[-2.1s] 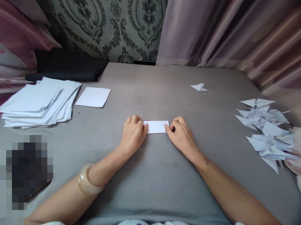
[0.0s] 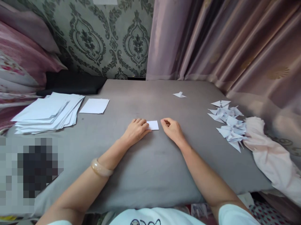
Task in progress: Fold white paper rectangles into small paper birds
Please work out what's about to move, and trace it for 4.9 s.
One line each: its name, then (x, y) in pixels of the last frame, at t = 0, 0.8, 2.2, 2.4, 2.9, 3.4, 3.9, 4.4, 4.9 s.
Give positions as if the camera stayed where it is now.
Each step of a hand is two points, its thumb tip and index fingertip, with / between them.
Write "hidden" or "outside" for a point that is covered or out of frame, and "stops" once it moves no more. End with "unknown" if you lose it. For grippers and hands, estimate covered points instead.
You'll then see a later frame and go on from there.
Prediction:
left hand: (151, 129)/(148, 128) (141, 132)/(148, 127) (146, 124)/(144, 130) (146, 124)/(144, 130) (146, 125)/(144, 130) (146, 125)/(144, 130) (146, 124)/(145, 126) (145, 129)/(147, 129) (145, 130)/(147, 131)
right hand: (163, 120)/(161, 121) (157, 130)/(150, 130) (154, 125)/(155, 129) (154, 124)/(156, 129) (154, 124)/(156, 129) (153, 124)/(156, 129) (153, 125)/(152, 124) (154, 127)/(149, 127) (153, 133)/(148, 129)

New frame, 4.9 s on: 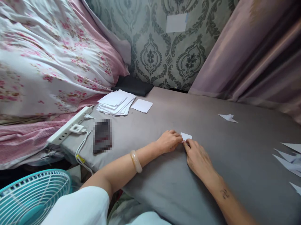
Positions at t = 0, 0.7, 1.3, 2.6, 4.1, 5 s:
left hand: (181, 142)/(181, 143) (181, 142)/(181, 143) (179, 147)/(180, 146) (183, 142)/(181, 142) (180, 140)/(178, 141) (179, 138)/(176, 140)
right hand: (189, 149)/(183, 142) (188, 149)/(181, 141) (188, 149)/(181, 142) (191, 148)/(185, 144) (189, 143)/(187, 145) (188, 141)/(189, 145)

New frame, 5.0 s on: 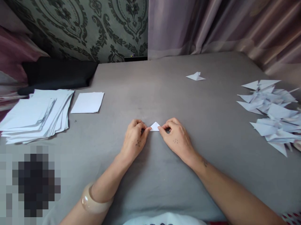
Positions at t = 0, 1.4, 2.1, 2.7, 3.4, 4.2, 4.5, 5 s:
small white paper sheet: (155, 127) (156, 127) (157, 128) (152, 128) (155, 129) (157, 132) (153, 128) (149, 130)
left hand: (149, 128)/(147, 131) (148, 129)/(146, 130) (148, 135)/(153, 134) (138, 138)/(148, 136) (150, 131)/(151, 129) (147, 135)/(152, 134) (150, 130)/(152, 128) (151, 136)/(148, 124)
right hand: (160, 127)/(163, 131) (164, 129)/(168, 130) (164, 125)/(164, 122) (152, 131)/(156, 126) (158, 128)/(161, 120) (158, 135)/(158, 133) (164, 133)/(153, 131) (157, 139)/(154, 137)

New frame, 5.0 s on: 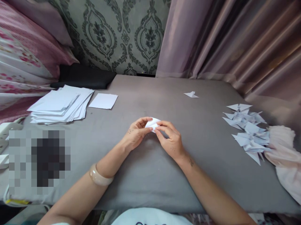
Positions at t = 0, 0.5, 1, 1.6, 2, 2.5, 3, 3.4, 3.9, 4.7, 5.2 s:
small white paper sheet: (153, 124) (156, 128) (157, 126) (163, 128) (161, 128) (155, 127) (153, 123) (151, 125) (153, 124) (155, 121) (157, 120)
left hand: (154, 128)/(152, 120) (154, 127)/(153, 121) (153, 125)/(152, 122) (158, 133)/(158, 130) (164, 136)/(164, 129) (154, 125)/(153, 125) (150, 122)/(147, 120) (147, 128)/(141, 114) (156, 137)/(155, 133) (153, 134)/(157, 132) (149, 128)/(155, 128)
right hand: (158, 132)/(156, 129) (159, 127)/(159, 134) (160, 128)/(161, 133) (169, 121)/(170, 129) (170, 120)/(164, 126) (166, 122)/(165, 122) (163, 126)/(165, 120) (162, 126)/(159, 125) (166, 132)/(159, 131) stops

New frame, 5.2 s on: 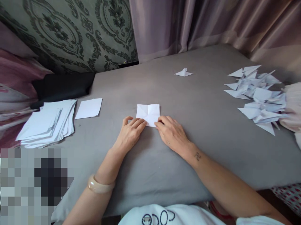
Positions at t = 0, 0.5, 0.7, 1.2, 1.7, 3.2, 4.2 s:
left hand: (141, 126)/(148, 124) (146, 129)/(151, 127) (148, 128)/(151, 127) (150, 124)/(147, 125) (150, 123)/(148, 124) stops

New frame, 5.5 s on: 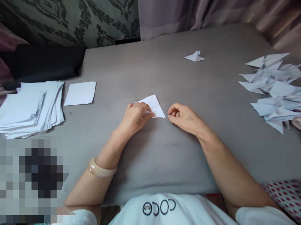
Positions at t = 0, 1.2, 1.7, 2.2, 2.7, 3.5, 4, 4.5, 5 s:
left hand: (153, 114)/(151, 115) (152, 113)/(151, 114) (150, 114)/(150, 114) (150, 114)/(150, 114) (155, 118)/(156, 118) (146, 123)/(147, 122) (144, 118)/(146, 119) (145, 118)/(145, 120) (144, 117)/(144, 118)
right hand: (170, 117)/(169, 115) (150, 132)/(155, 117) (149, 132)/(153, 117) (158, 128)/(163, 123) (161, 120)/(159, 118) (156, 120)/(158, 121) (156, 113)/(160, 119) (156, 112)/(157, 115) (156, 112)/(157, 114)

